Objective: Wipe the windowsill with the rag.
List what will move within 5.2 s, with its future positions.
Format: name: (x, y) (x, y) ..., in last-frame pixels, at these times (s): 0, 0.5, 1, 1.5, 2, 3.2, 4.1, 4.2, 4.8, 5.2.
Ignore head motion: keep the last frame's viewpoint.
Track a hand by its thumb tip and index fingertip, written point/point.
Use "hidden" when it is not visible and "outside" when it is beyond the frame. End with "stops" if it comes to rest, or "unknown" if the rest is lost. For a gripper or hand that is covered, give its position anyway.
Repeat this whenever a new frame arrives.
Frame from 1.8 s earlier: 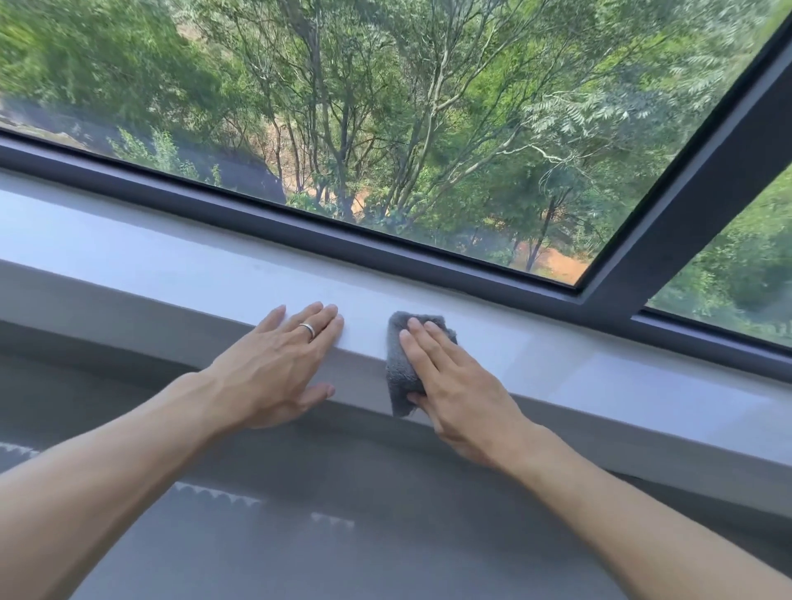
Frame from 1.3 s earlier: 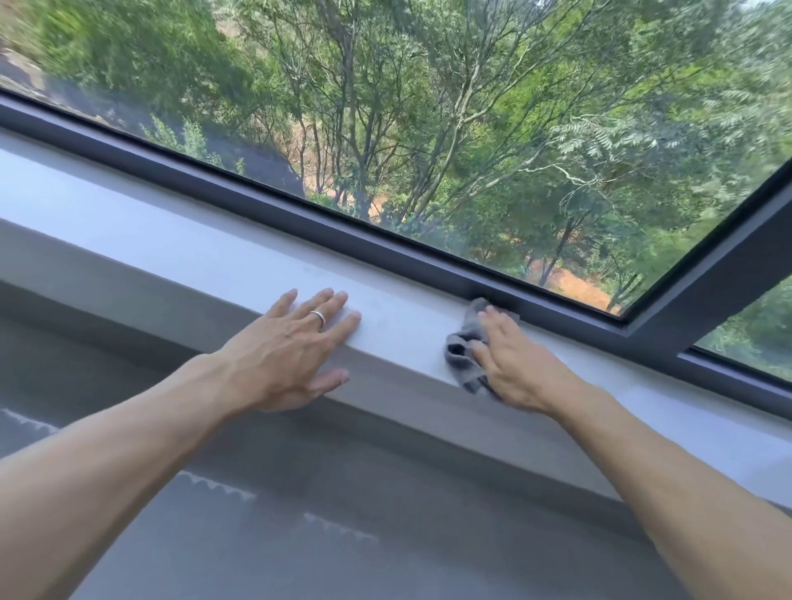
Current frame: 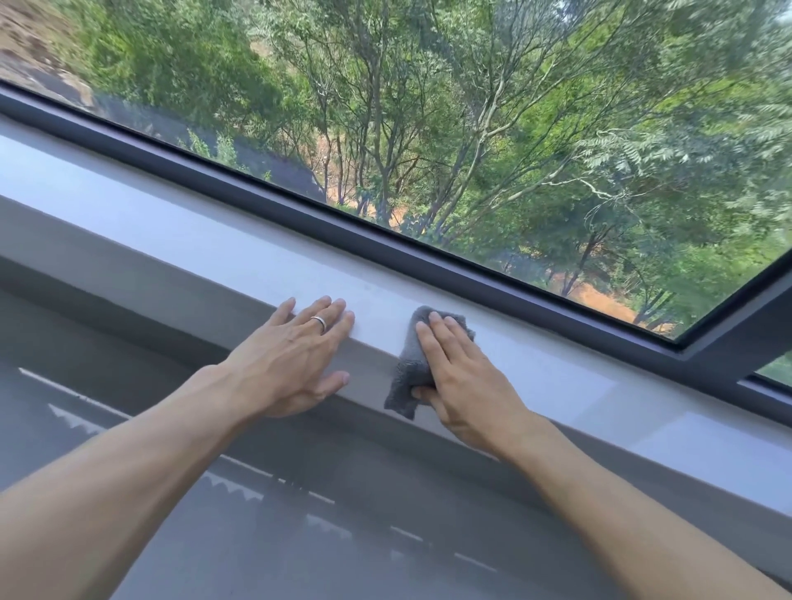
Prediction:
gray rag: (421, 358) (390, 312) (337, 290) (279, 289) (297, 294) (194, 254) (160, 239) (178, 251) (102, 208) (118, 206)
left hand: (354, 366)/(352, 301) (336, 324)/(332, 269) (285, 316)/(289, 258) (253, 323)/(261, 260) (241, 307)/(248, 247) (151, 276)/(154, 210) (112, 270)/(120, 200) (96, 264)/(104, 193) (60, 258)/(60, 189) (58, 255)/(56, 188)
right hand: (413, 390)/(421, 322) (381, 300)/(400, 290) (333, 284)/(355, 254) (258, 321)/(282, 257) (284, 309)/(309, 263) (179, 285)/(199, 221) (147, 252)/(176, 209) (159, 279)/(186, 226) (85, 239)/(108, 183) (116, 202)/(134, 173)

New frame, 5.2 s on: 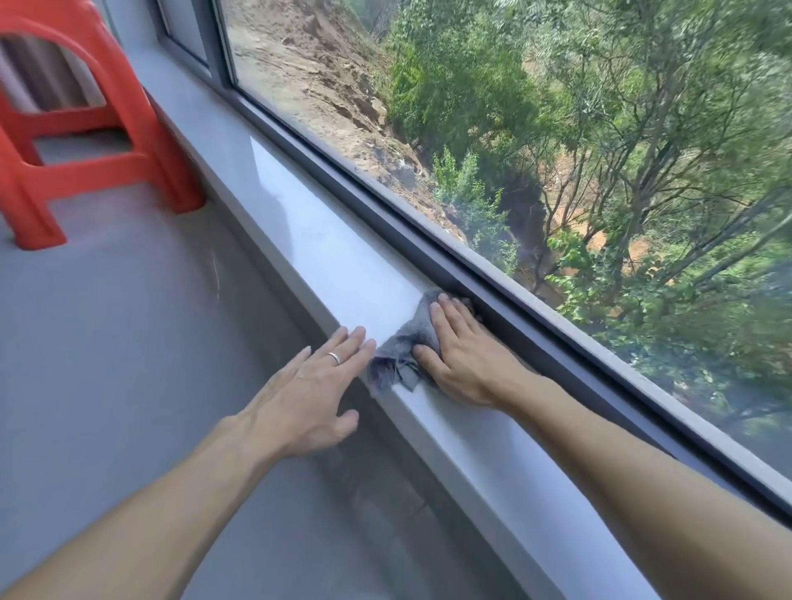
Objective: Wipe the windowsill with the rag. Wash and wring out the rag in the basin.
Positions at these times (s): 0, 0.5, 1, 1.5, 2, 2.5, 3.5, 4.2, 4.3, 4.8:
gray rag: (415, 341) (396, 333) (376, 341) (377, 327) (363, 280) (318, 268) (230, 598) hidden hidden hidden
left hand: (359, 405)/(375, 329) (349, 387)/(363, 317) (313, 333)/(334, 269) (285, 294)/(316, 244) (269, 271)/(307, 223) (268, 271)/(306, 222) (259, 565)/(265, 576) unknown
right hand: (417, 344)/(436, 301) (399, 340)/(418, 292) (359, 378)/(390, 319) (370, 324)/(419, 296) (356, 275)/(396, 259) (287, 281)/(347, 260) outside/(240, 579) unknown

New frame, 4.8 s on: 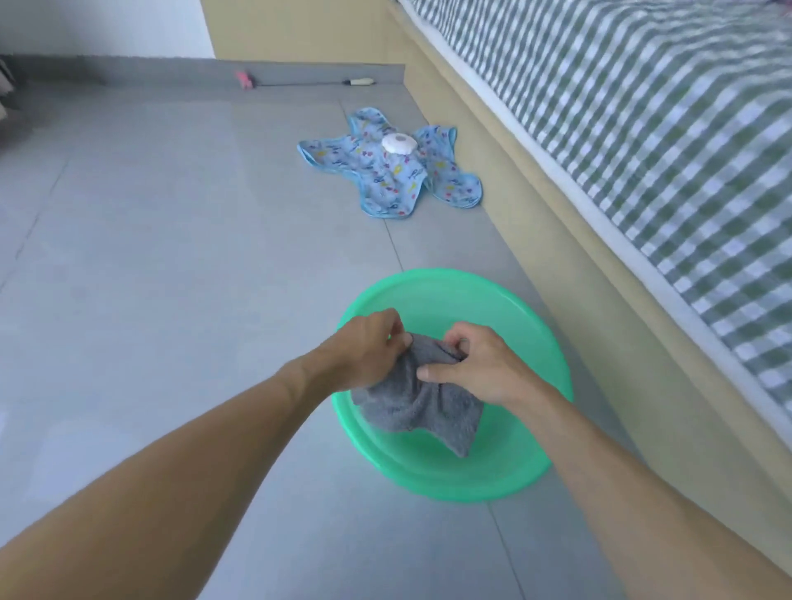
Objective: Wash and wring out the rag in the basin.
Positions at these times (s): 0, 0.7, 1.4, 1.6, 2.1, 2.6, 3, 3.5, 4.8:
gray rag: (417, 396) (439, 360) (432, 375) (428, 373) (432, 374) (434, 380) (425, 378) (437, 355) (450, 380)
left hand: (406, 329)/(398, 338) (441, 359)/(433, 330) (425, 338)/(435, 355) (413, 351)/(399, 341) (414, 335)/(413, 359) (431, 347)/(442, 365) (421, 383)/(415, 365) (444, 388)/(444, 373) (439, 372)/(439, 368)
right hand: (418, 375)/(444, 357) (444, 363)/(445, 342) (443, 317)/(451, 340) (453, 336)/(464, 338) (462, 322)/(467, 334) (451, 326)/(450, 350) (442, 395)/(433, 363) (450, 362)/(446, 329) (462, 382)/(452, 373)

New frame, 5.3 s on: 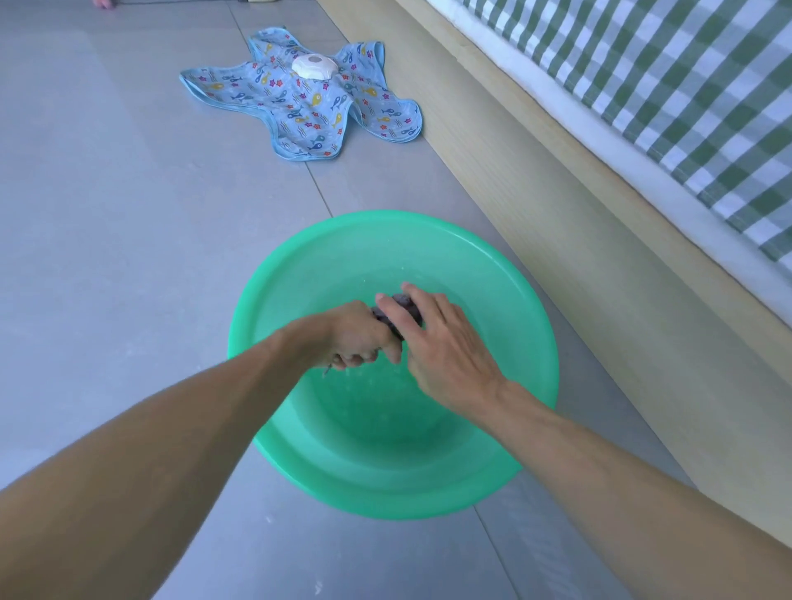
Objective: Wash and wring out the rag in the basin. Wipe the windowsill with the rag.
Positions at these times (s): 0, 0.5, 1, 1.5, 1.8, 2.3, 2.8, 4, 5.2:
gray rag: (392, 318) (403, 333) (396, 258) (396, 260) (399, 281) (404, 290) (363, 295) hidden hidden
left hand: (396, 359)/(386, 350) (403, 325)/(393, 323) (378, 247)/(375, 238) (385, 249)/(379, 247) (393, 264)/(386, 263) (391, 322)/(394, 282) (350, 300)/(325, 281) unknown
right hand: (418, 349)/(386, 290) (411, 303)/(406, 295) (413, 262)/(402, 257) (412, 267)/(404, 254) (412, 288)/(409, 275) (429, 250)/(415, 262) (340, 258)/(358, 261) unknown

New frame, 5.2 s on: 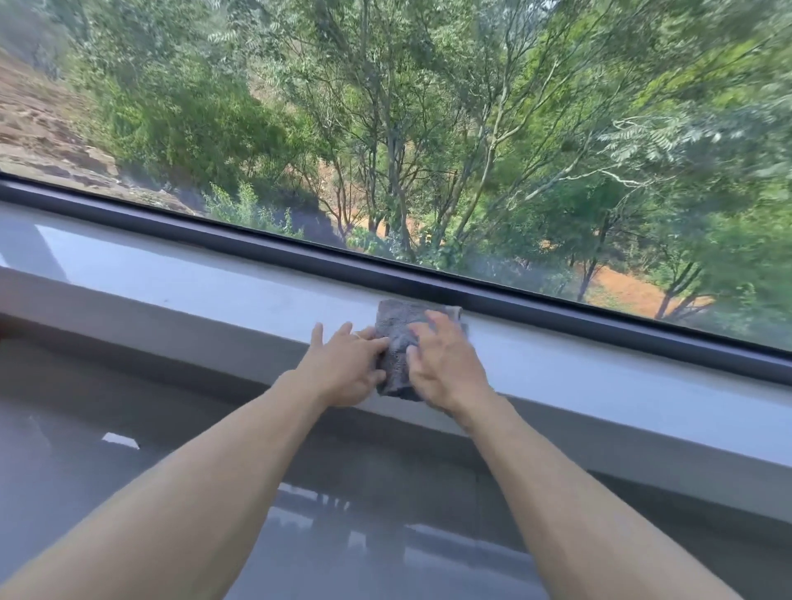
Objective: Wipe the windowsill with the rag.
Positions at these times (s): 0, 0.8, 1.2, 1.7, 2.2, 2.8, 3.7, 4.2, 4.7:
gray rag: (408, 344) (394, 326) (349, 337) (296, 325) (232, 293) (212, 301) (132, 279) (108, 258) (57, 245)
left hand: (385, 366)/(390, 340) (280, 331)/(293, 298) (248, 327)/(261, 290) (209, 314)/(221, 278) (130, 288)/(153, 263) (77, 274)/(121, 261) outside/(29, 235) outside outside
right hand: (414, 345)/(413, 324) (352, 313)/(373, 286) (286, 351)/(318, 313) (231, 334)/(271, 309) (177, 275)/(207, 254) (146, 320)/(175, 276) (75, 299)/(81, 255) (57, 251)/(64, 226) outside/(10, 213)

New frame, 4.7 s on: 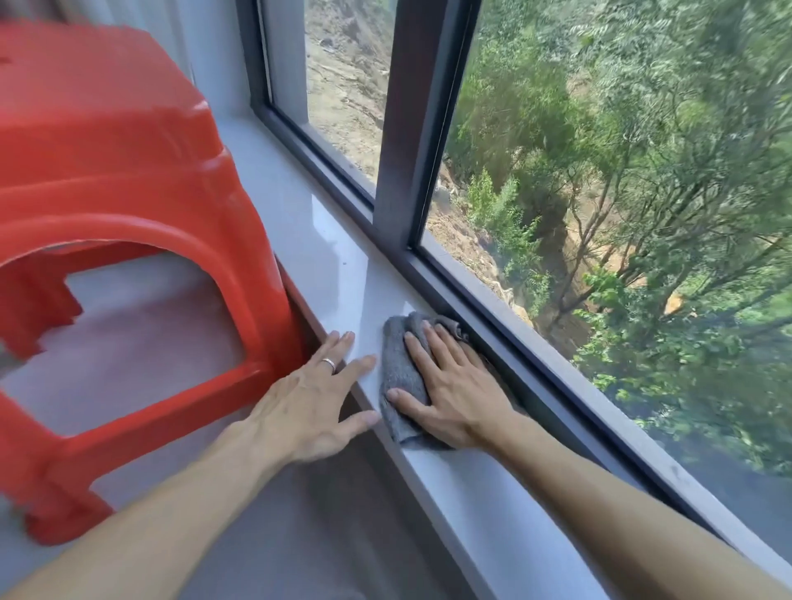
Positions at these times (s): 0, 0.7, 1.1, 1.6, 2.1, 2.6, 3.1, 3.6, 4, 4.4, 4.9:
gray rag: (428, 377) (407, 368) (388, 336) (388, 336) (388, 336) (388, 336) (387, 327) (356, 301) (340, 286) (351, 265) (329, 239)
red plastic stool: (124, 229) (124, 229) (124, 229) outside outside (40, 282) stops
left hand: (381, 410)/(379, 345) (323, 385)/(343, 309) (225, 371)/(253, 292) outside/(23, 249) outside outside (289, 338)/(300, 275) (271, 308)/(302, 264) (268, 268)/(290, 220) (251, 250)/(276, 203) (256, 251)/(278, 203)
right hand: (388, 387)/(409, 326) (355, 400)/(387, 322) (263, 337)/(324, 252) (122, 282)/(178, 216) outside (51, 377)/(61, 306) (330, 324)/(352, 284) (291, 295)/(329, 255) (283, 289)/(311, 244) (296, 245)/(326, 220) (286, 225)/(308, 202)

